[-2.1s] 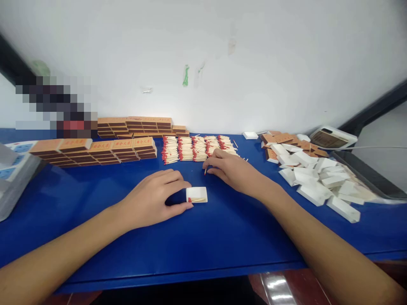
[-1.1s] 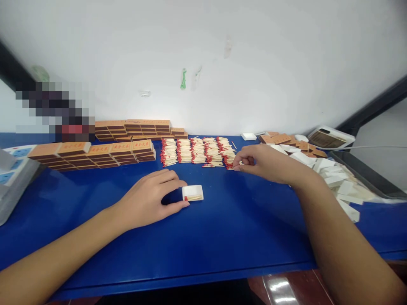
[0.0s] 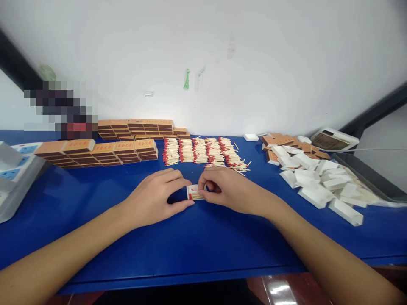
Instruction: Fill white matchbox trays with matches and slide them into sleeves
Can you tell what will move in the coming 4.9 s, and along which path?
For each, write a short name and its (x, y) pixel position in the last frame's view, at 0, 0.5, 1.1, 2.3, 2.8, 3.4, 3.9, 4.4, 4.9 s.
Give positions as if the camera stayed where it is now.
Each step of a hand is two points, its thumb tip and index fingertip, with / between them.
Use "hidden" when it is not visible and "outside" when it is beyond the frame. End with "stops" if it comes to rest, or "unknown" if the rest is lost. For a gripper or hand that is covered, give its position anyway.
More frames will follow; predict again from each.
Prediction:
right hand: (202, 192)/(203, 194) (220, 167)/(219, 172) (212, 168)/(211, 170) (217, 179)/(222, 183) (221, 166)/(220, 170) (221, 172)/(222, 175) (215, 167)/(213, 170) (220, 167)/(221, 169) (214, 172)/(215, 175)

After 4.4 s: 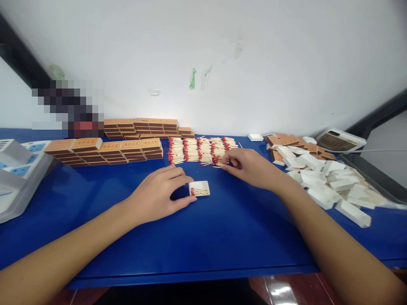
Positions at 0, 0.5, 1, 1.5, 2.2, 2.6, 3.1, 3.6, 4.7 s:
red-tipped match: hidden hidden hidden hidden (219, 168) (208, 178) (199, 189) hidden hidden
right hand: (225, 166)/(226, 168) (219, 171)/(220, 175) (218, 172)/(221, 176) (217, 175)/(221, 179) (228, 168)/(228, 171) (217, 178)/(220, 182) (207, 186)/(207, 190) (212, 170)/(207, 168) (220, 176)/(222, 177)

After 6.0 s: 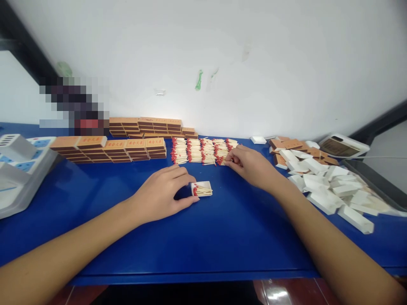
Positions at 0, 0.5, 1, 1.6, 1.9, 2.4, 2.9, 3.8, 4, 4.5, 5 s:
red-tipped match: (225, 162) (208, 178) (203, 185) (203, 186) (202, 187) (201, 188) hidden hidden hidden hidden hidden
red-tipped match: hidden hidden hidden hidden hidden hidden hidden (211, 165) (209, 169) (211, 167) (198, 180)
left hand: (197, 196)/(196, 183) (198, 196)/(196, 183) (198, 196)/(197, 183) (199, 196)/(197, 184) (199, 196)/(196, 184) (198, 197)/(196, 184) (196, 196)/(196, 183) (195, 195)/(194, 182) (195, 194)/(195, 182) (194, 188)/(193, 178) (195, 189)/(197, 178)
right hand: (229, 162)/(230, 165) (211, 179)/(215, 180) (208, 183)/(209, 186) (209, 182)/(209, 185) (208, 185)/(207, 187) (207, 189)/(206, 190) (211, 171)/(212, 176) (215, 167)/(212, 163) (214, 171)/(204, 166) (213, 167)/(212, 168) (202, 182)/(197, 180)

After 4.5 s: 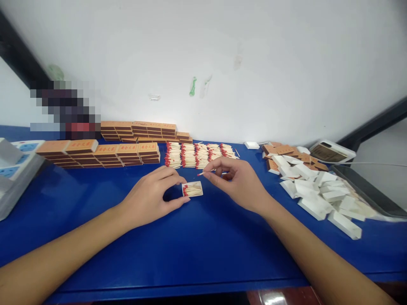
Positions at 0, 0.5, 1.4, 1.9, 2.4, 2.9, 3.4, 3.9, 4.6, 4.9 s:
red-tipped match: (203, 174) (190, 186) (191, 191) (191, 193) hidden hidden hidden hidden hidden hidden
red-tipped match: hidden hidden hidden hidden hidden hidden (203, 175) (201, 174) (194, 184) (192, 190)
right hand: (205, 173)/(204, 175) (194, 188)/(189, 187) (196, 189)/(190, 193) (195, 192)/(189, 196) (218, 173)/(216, 176) (213, 180)/(215, 184) (208, 175)/(205, 175) (205, 172)/(207, 175) (199, 183)/(202, 186) (196, 188)/(197, 191)

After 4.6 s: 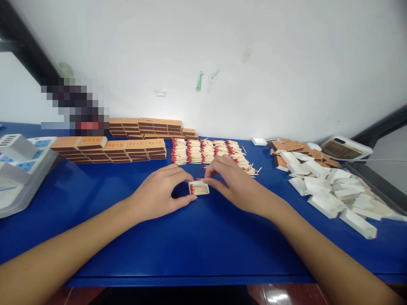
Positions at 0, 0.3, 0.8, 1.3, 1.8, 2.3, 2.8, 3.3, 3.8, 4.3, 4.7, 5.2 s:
red-tipped match: hidden hidden (208, 170) (202, 178) hidden hidden hidden hidden hidden hidden hidden hidden
red-tipped match: hidden hidden hidden hidden (209, 170) (208, 168) (207, 170) (208, 169) (199, 184) hidden hidden hidden
red-tipped match: hidden hidden hidden hidden hidden hidden hidden hidden hidden (223, 168) (214, 171) hidden
right hand: (206, 178)/(209, 182) (202, 183)/(204, 186) (212, 171)/(211, 174) (208, 178)/(209, 181) (214, 169)/(217, 174) (211, 169)/(208, 170) (212, 170)/(214, 174) (212, 170)/(212, 171) (202, 181)/(204, 184) (229, 166)/(232, 170) (215, 171)/(219, 175) (223, 168)/(224, 173)

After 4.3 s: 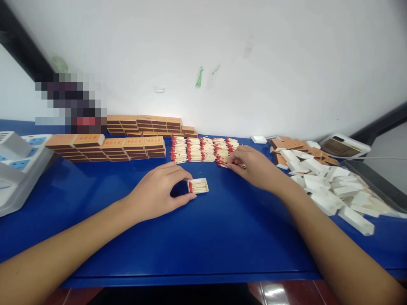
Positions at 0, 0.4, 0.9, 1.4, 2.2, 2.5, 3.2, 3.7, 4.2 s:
red-tipped match: (224, 166) (215, 169) hidden hidden hidden hidden hidden hidden hidden
dark-tipped match: hidden hidden hidden (219, 170) (199, 184) (199, 184) (199, 184) (199, 184) hidden
red-tipped match: hidden hidden hidden hidden hidden hidden hidden (222, 169) (199, 183)
right hand: (229, 164)/(233, 168) (216, 169)/(219, 173) (224, 166)/(224, 171) (223, 168)/(228, 172) (212, 176)/(211, 179) (220, 180)/(224, 184) (219, 170)/(218, 172) (226, 168)/(229, 173) (205, 182)/(203, 184)

